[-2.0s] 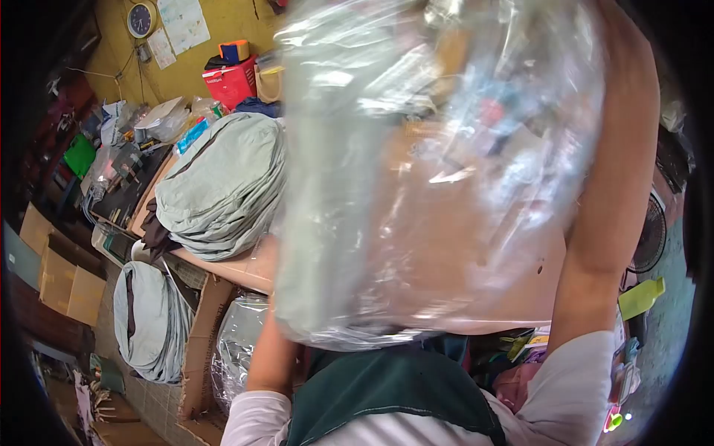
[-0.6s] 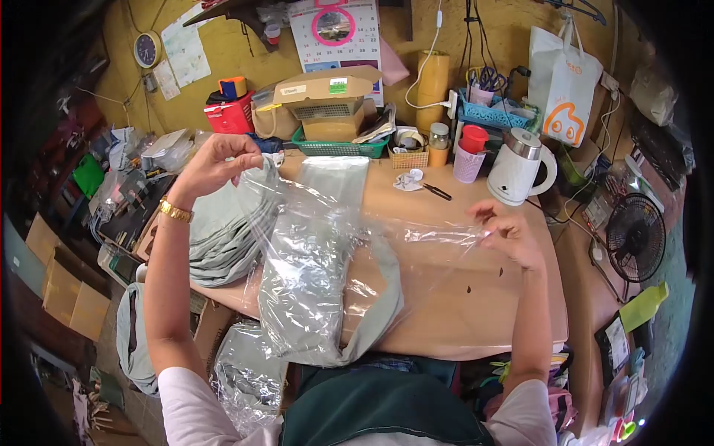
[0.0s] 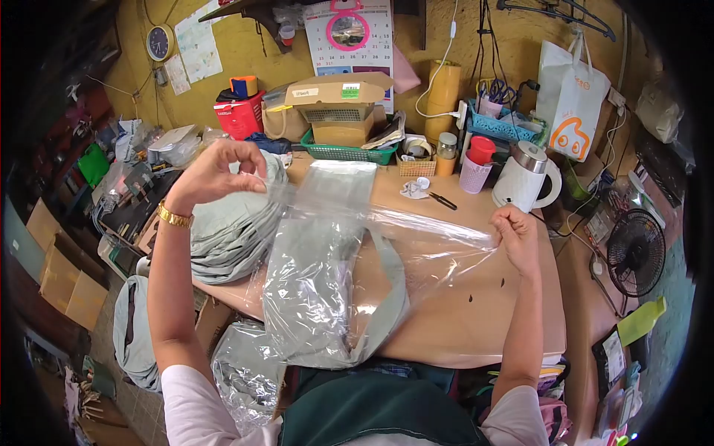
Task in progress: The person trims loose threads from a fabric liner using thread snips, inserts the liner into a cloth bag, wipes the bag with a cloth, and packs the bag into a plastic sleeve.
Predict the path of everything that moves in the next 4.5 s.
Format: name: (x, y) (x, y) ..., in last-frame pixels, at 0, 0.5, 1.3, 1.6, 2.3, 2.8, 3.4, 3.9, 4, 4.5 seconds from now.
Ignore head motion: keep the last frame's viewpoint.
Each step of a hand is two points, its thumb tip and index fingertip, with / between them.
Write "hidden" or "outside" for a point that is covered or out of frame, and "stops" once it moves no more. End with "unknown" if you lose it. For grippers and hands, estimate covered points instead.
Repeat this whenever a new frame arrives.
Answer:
clear plastic sleeve: (351, 271) (366, 271) (363, 273) (360, 279) (354, 291) (348, 294) (352, 291) (340, 291) stops
left hand: (269, 191)/(255, 178) (248, 191)/(238, 201) (232, 187)/(232, 189) (206, 150)/(219, 160) (385, 268)/(396, 227) (384, 269)/(402, 258) (394, 283)/(387, 282) (401, 281)/(393, 240) (401, 283)/(393, 249) (389, 272)/(390, 269)
right hand: (487, 225)/(490, 229) (511, 221)/(510, 219) (498, 253)/(506, 256) (537, 234)/(523, 234) (434, 229)/(441, 224) (422, 234)/(396, 229) (444, 233)/(445, 216) (391, 263)/(383, 261) (396, 267)/(389, 265) (409, 288)/(409, 282)

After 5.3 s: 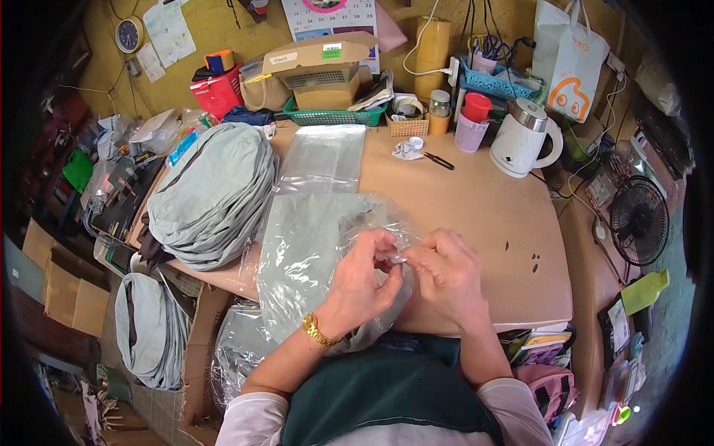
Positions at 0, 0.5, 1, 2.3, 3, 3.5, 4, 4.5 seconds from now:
clear plastic sleeve: (332, 272) (332, 272) (360, 267) (392, 239) (386, 243) (385, 245) (385, 244) (394, 234)
grey cloth bag with strap: (310, 270) (312, 270) (320, 273) (447, 248) (445, 250) (447, 249) (448, 247) (447, 239)
left hand: (397, 267)/(395, 245) (402, 266)/(406, 258) (431, 207)/(423, 180) (317, 202)/(321, 210) (276, 200)/(271, 198) (333, 249)/(333, 249) (385, 245)/(385, 245) (280, 277)/(274, 276)
right hand: (414, 257)/(413, 250) (408, 259)/(406, 263) (439, 215)/(439, 197) (442, 192)/(452, 177) (442, 195)/(452, 179) (445, 193)/(455, 177) (444, 191)/(454, 177) (455, 195)/(462, 178)

